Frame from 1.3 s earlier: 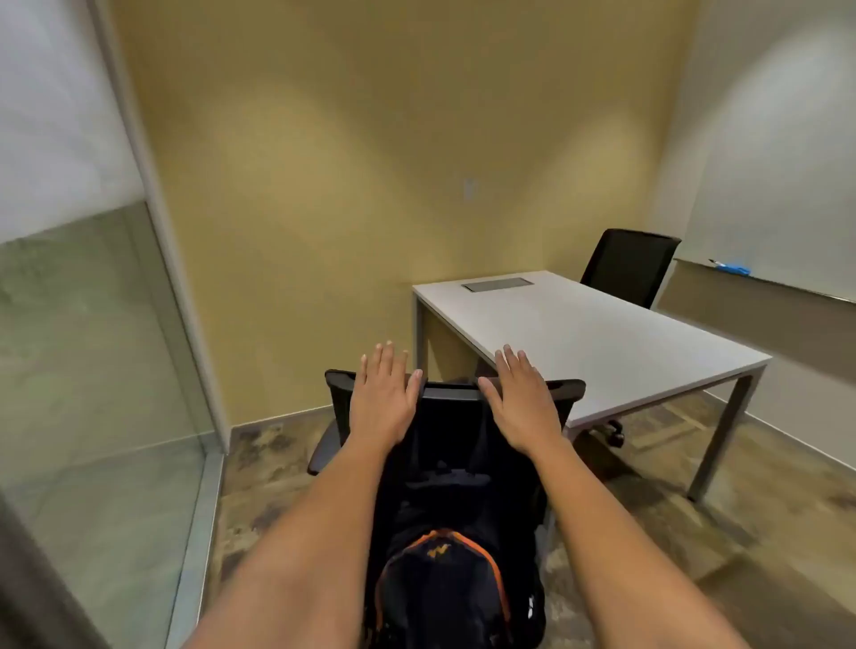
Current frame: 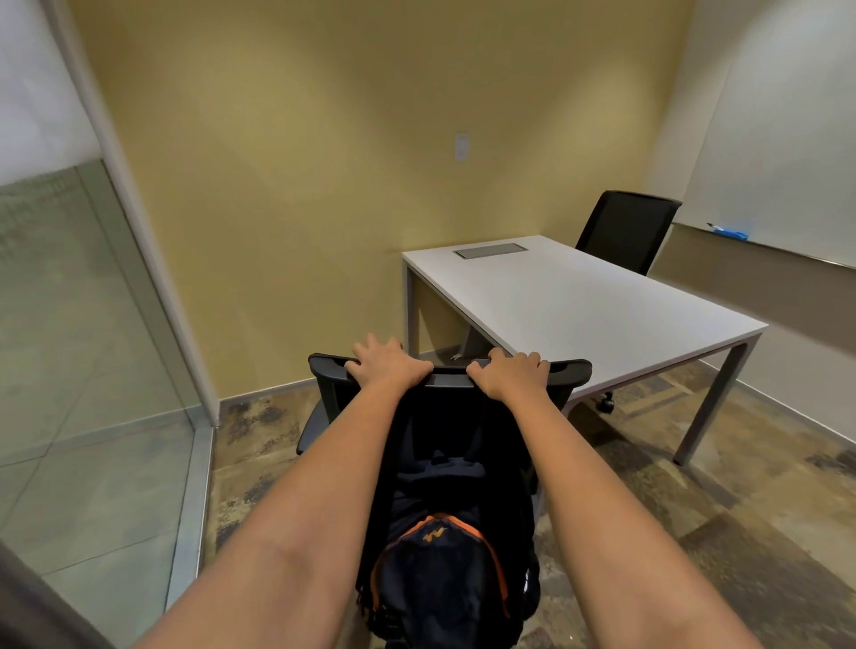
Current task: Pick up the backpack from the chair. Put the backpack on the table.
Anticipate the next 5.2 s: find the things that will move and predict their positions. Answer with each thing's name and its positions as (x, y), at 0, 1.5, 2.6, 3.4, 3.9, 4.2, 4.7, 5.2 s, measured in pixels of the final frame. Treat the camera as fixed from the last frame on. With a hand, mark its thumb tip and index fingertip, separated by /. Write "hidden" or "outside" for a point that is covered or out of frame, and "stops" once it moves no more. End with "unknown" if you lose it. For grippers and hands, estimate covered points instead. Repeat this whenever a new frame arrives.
black backpack with orange trim: (444, 562) (476, 542) (370, 548) (331, 555) (232, 563) (167, 529) (152, 401) (153, 303)
left hand: (424, 364)/(396, 352) (403, 362)/(393, 364) (368, 353)/(301, 349) (281, 372)/(275, 389) (246, 310)/(235, 331) (159, 345)/(173, 355) (123, 309)/(115, 317) (98, 197)/(92, 222)
right hand: (475, 361)/(497, 354) (581, 347)/(580, 344) (493, 410)/(503, 398) (405, 408)/(411, 390) (206, 388)/(229, 395) (156, 315)/(183, 330) (101, 164)/(128, 189) (235, 211)/(236, 223)

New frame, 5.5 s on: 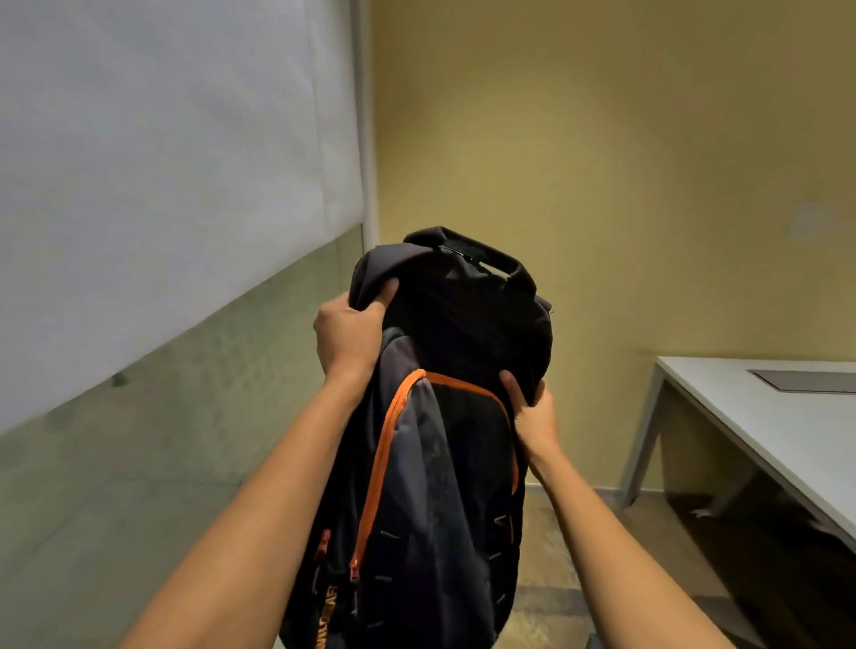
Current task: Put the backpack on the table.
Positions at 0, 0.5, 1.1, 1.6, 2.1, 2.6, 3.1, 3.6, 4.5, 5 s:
black backpack with orange trim: (431, 455) (467, 386) (552, 338) (595, 310) (653, 289) (726, 280) (759, 278) (760, 283) (746, 309) (748, 298)
left hand: (390, 280)/(380, 313) (425, 266)/(410, 284) (501, 274)/(493, 286) (558, 243)/(552, 256) (618, 225)/(612, 238) (686, 218)/(679, 233) (720, 223)/(713, 236) (724, 235)/(716, 249) (720, 261)/(697, 266) (718, 254)/(709, 262)
right hand: (501, 368)/(510, 368) (548, 315)/(540, 334) (622, 268)/(628, 272) (669, 252)/(669, 256) (733, 236)/(737, 242) (816, 221)/(819, 225) (844, 222)/(847, 227) (834, 234)/(830, 238) (798, 273)/(812, 278) (805, 261)/(805, 267)

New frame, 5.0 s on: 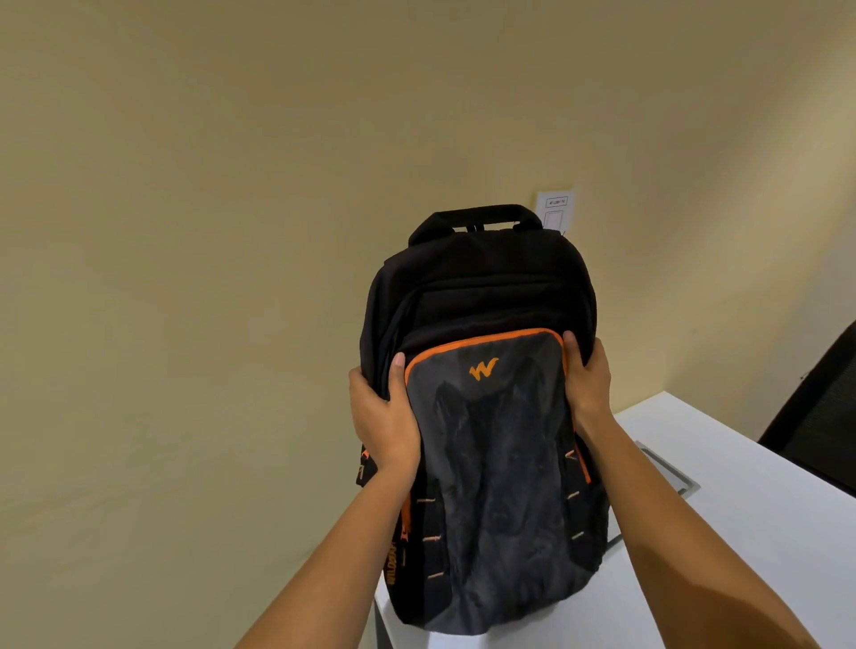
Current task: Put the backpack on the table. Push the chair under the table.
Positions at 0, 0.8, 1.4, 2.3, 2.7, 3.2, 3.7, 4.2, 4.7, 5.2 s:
left hand: (396, 354)/(386, 367) (437, 418)/(414, 374) (425, 458)/(416, 404) outside unknown
right hand: (568, 332)/(567, 337) (553, 403)/(580, 384) (554, 487)/(596, 450) outside unknown

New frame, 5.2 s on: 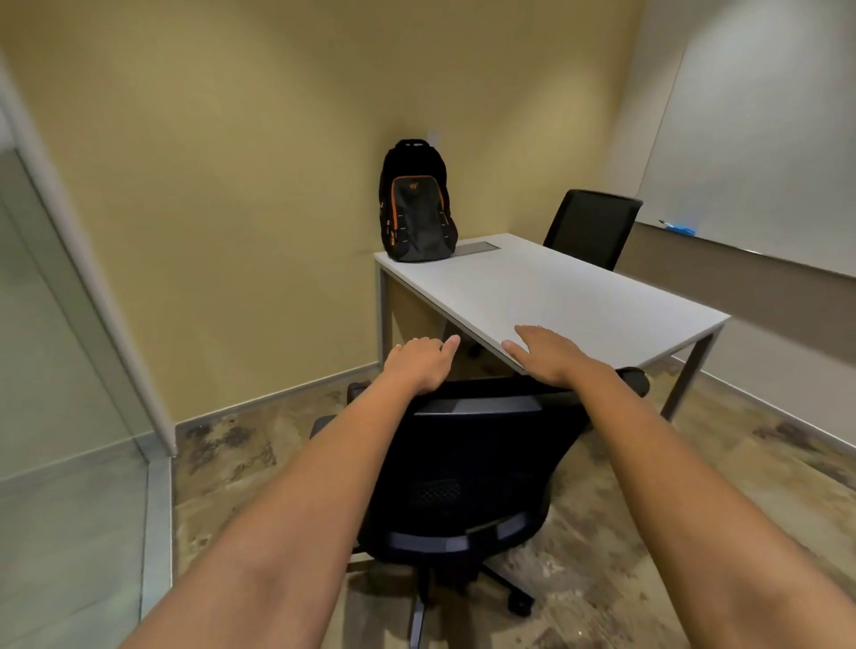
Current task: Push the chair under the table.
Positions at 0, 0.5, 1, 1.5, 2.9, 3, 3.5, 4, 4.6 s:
left hand: (453, 336)/(435, 357) (497, 364)/(476, 369) (495, 376)/(473, 373) (471, 370)/(462, 384) (420, 325)/(419, 344) (415, 320)/(416, 339) (410, 298)/(411, 317) (399, 276)/(405, 287) (390, 256)/(390, 268)
right hand: (504, 343)/(515, 330) (527, 369)/(532, 366) (538, 367)/(535, 390) (527, 369)/(515, 387) (468, 323)/(467, 341) (465, 319)/(463, 338) (454, 298)/(455, 317) (438, 279)/(439, 295) (420, 260)/(423, 276)

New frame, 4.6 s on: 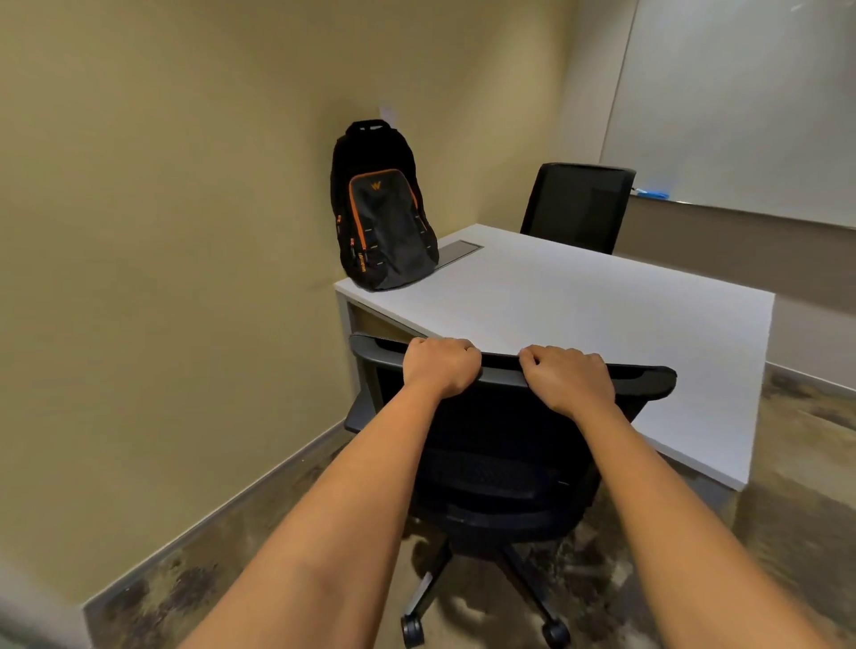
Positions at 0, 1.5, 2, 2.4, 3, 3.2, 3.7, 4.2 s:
left hand: (466, 348)/(461, 363) (410, 271)/(421, 282) (416, 262)/(426, 273) (416, 251)/(425, 265) (416, 250)/(420, 267) (416, 252)/(417, 269) (407, 251)/(417, 262) (394, 255)/(409, 248)
right hand: (532, 349)/(530, 370) (439, 278)/(450, 294) (445, 268)/(454, 286) (443, 258)/(452, 275) (446, 259)/(451, 272) (450, 262)/(455, 278) (441, 258)/(443, 282) (420, 267)/(448, 264)

